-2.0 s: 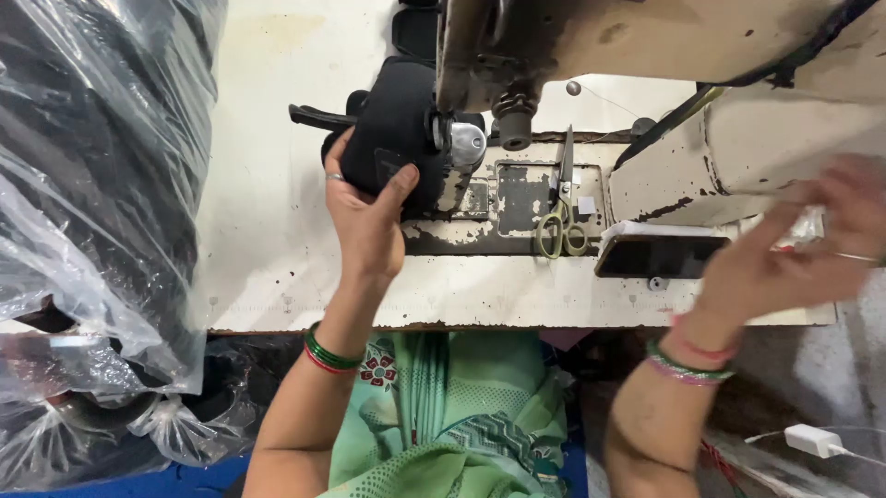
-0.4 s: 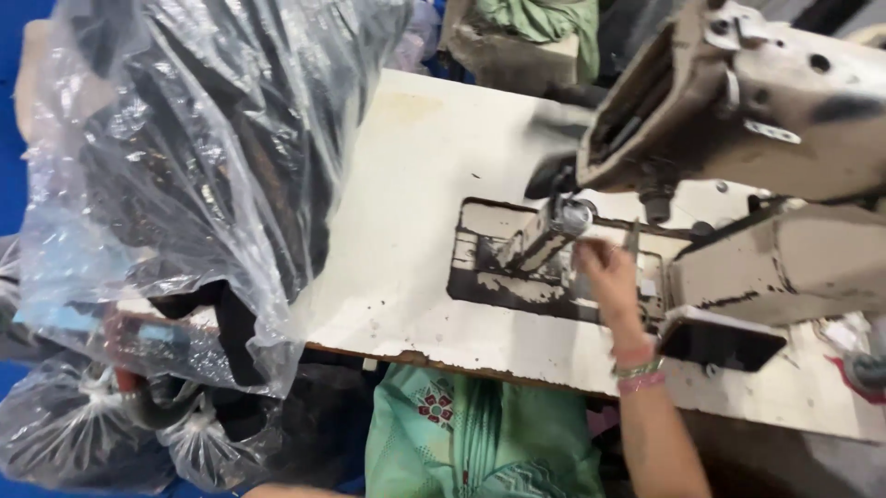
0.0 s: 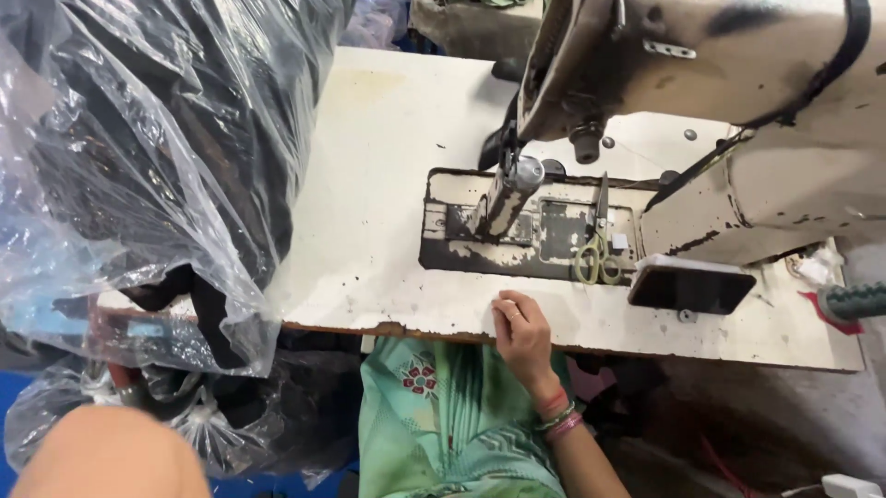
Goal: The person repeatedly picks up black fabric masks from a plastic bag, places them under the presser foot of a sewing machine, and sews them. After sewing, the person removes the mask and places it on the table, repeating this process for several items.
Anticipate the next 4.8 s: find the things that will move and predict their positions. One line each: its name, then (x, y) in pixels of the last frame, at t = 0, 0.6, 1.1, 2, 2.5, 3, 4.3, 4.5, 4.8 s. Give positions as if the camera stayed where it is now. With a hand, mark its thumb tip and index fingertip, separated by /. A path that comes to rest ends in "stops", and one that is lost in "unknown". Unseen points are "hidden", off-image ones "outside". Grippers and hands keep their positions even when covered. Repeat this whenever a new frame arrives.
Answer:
black padded fabric piece: hidden hidden (203, 304) (96, 380) (509, 388) (474, 399) (499, 202) (497, 199) (490, 198)
right hand: (496, 309)/(496, 303) (491, 327)/(490, 320) (489, 330)/(488, 324) (489, 347)/(485, 334) (535, 373)/(525, 347) (525, 421)/(530, 396) (531, 240)/(547, 235) (521, 241)/(538, 238) (536, 252)/(550, 240)

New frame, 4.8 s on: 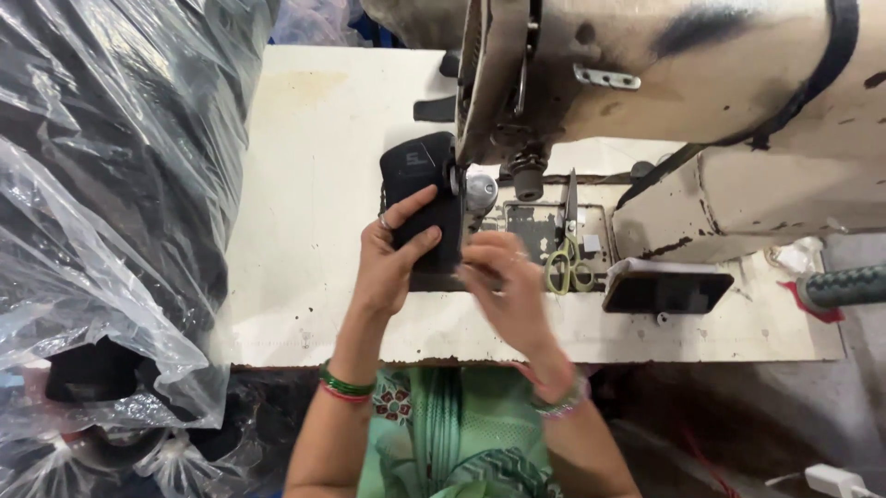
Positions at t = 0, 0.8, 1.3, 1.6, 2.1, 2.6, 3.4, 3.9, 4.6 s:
black padded fabric piece: (421, 203) (422, 192) (419, 158) (415, 153) (400, 183) (411, 207) (405, 201) (426, 222) (423, 206)
left hand: (437, 230)/(429, 190) (445, 236)/(435, 179) (441, 202)/(434, 144) (448, 195)/(436, 140) (453, 216)/(413, 166) (441, 226)/(429, 190) (386, 217)/(336, 186) (416, 260)/(417, 234) (434, 244)/(393, 229)
right hand: (478, 258)/(489, 245) (741, 238)/(792, 225) (533, 322)/(534, 298) (535, 316)/(539, 295) (476, 309)/(473, 288) (464, 234)/(451, 235) (463, 215)/(453, 228) (451, 233)/(455, 228) (474, 225)/(492, 212)

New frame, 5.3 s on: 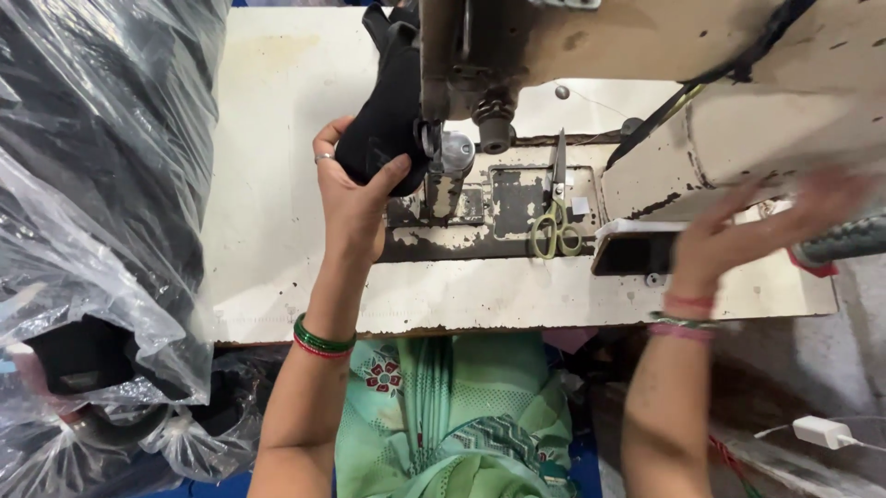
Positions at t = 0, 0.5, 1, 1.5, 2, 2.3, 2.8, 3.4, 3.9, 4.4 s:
black padded fabric piece: (385, 127) (428, 147) stops
black padded fabric piece: hidden hidden (52, 373) (52, 373) (49, 370) outside (397, 359) (430, 377) (434, 388) (445, 247)
left hand: (405, 163)/(354, 124) (326, 249)/(308, 220) (89, 389)/(44, 397) (114, 359)/(42, 381) (102, 347)/(17, 378) (69, 422)/outside (352, 404)/(297, 321) (397, 365)/(400, 328) (407, 351)/(407, 331) (433, 205)/(435, 195)
right hand: (763, 186)/(812, 168) (636, 266)/(660, 252) (509, 292)/(509, 286) (451, 320)/(447, 309) (458, 335)/(454, 324) (446, 340)/(443, 327) (466, 359)/(483, 320) (473, 384)/(487, 366) (495, 416)/(517, 415) (484, 294)/(517, 276)

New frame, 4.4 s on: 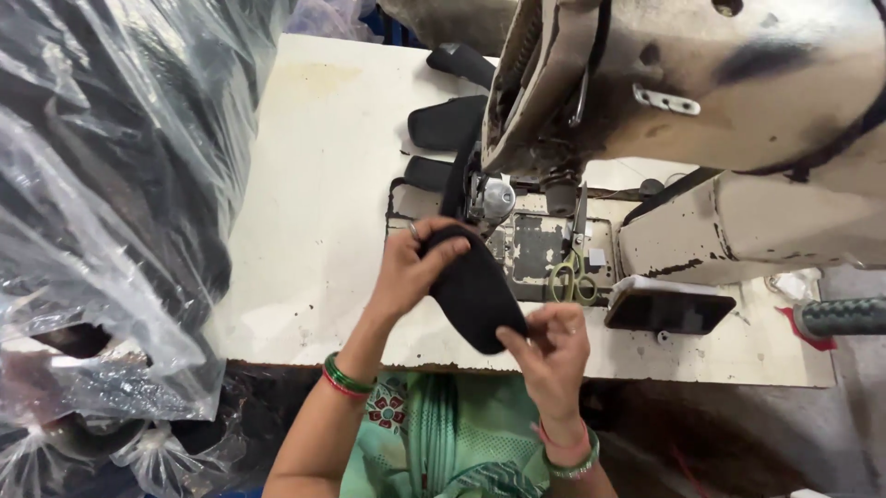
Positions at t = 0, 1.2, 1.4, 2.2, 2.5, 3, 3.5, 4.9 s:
black padded fabric piece: (473, 288) (448, 202) (451, 205) (452, 185) (456, 169) (426, 194) (430, 217) (436, 239)
left hand: (463, 245)/(465, 235) (457, 251)/(455, 204) (462, 249)/(458, 198) (462, 222)/(452, 171) (465, 207)/(457, 156) (456, 222)/(431, 180) (457, 239)/(438, 202) (427, 266)/(423, 253)
right hand: (503, 336)/(538, 322) (467, 260)/(491, 250) (578, 252)/(585, 240) (753, 259)/(804, 253) (561, 314)/(566, 304) (472, 278)/(474, 263) (466, 248)/(457, 253) (465, 238)/(464, 236)

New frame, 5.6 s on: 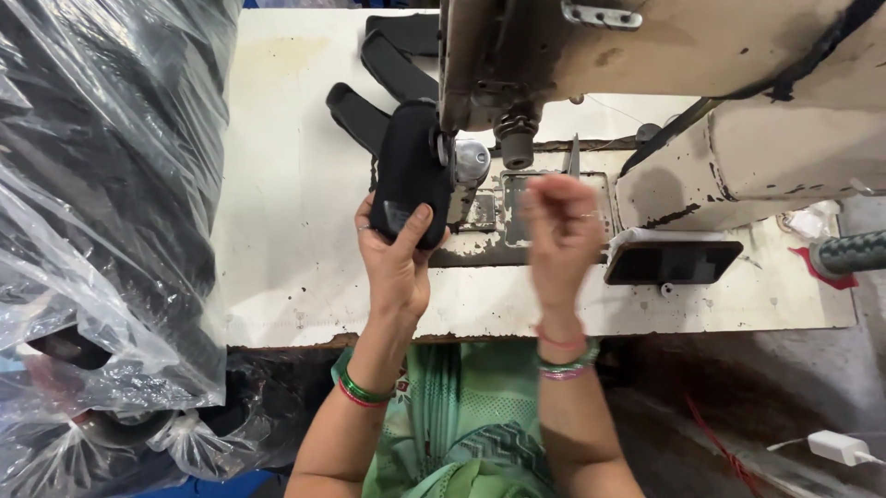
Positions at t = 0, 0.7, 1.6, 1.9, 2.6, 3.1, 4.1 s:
black padded fabric piece: (413, 176) (402, 130) (412, 142) stops
black padded fabric piece: hidden hidden (149, 333) (132, 332) (375, 288) (387, 284) (436, 352)
left hand: (424, 211)/(384, 195) (415, 152)/(375, 114) (147, 360)/(119, 356) (158, 344)/(75, 343) (402, 328)/(403, 291) (400, 300)/(352, 254) (409, 330)/(399, 311)
right hand: (533, 192)/(545, 183) (777, 196)/(852, 179) (509, 301)/(507, 297) (515, 304)/(512, 299) (508, 162)/(542, 140) (513, 162)/(553, 151) (486, 402)/(494, 382)

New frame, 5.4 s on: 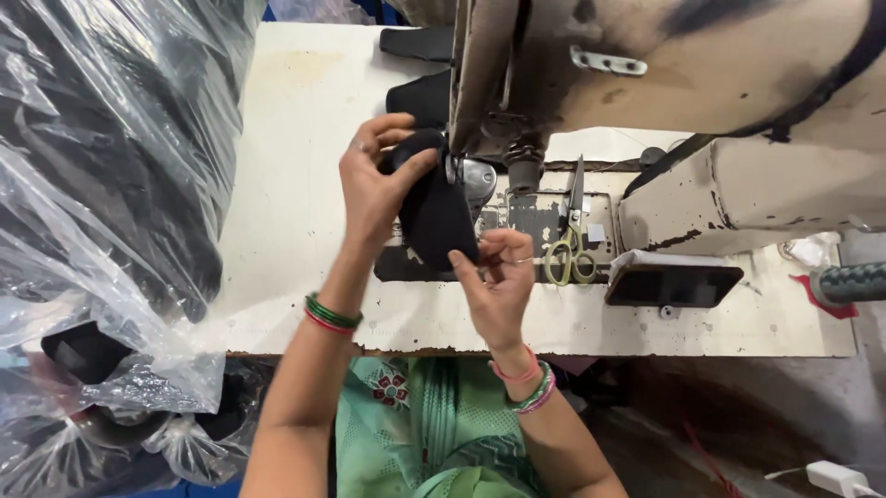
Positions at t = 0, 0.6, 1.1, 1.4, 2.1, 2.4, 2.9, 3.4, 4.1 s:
black padded fabric piece: (433, 202) (426, 197) (435, 187) (438, 167) (418, 175) (408, 193) (412, 196) (417, 200) (433, 218)
left hand: (429, 160)/(409, 130) (442, 224)/(431, 180) (447, 235)/(436, 177) (448, 211)/(440, 153) (449, 206)/(421, 159) (442, 224)/(415, 179) (394, 205)/(346, 178) (399, 226)/(361, 193) (439, 258)/(401, 223)
right hand: (455, 256)/(485, 236) (837, 207)/(861, 203) (845, 231)/outside (601, 285)/(612, 277) (494, 287)/(496, 275) (457, 221)/(449, 229) (468, 214)/(463, 225) (475, 213)/(467, 224) (474, 217)/(485, 212)

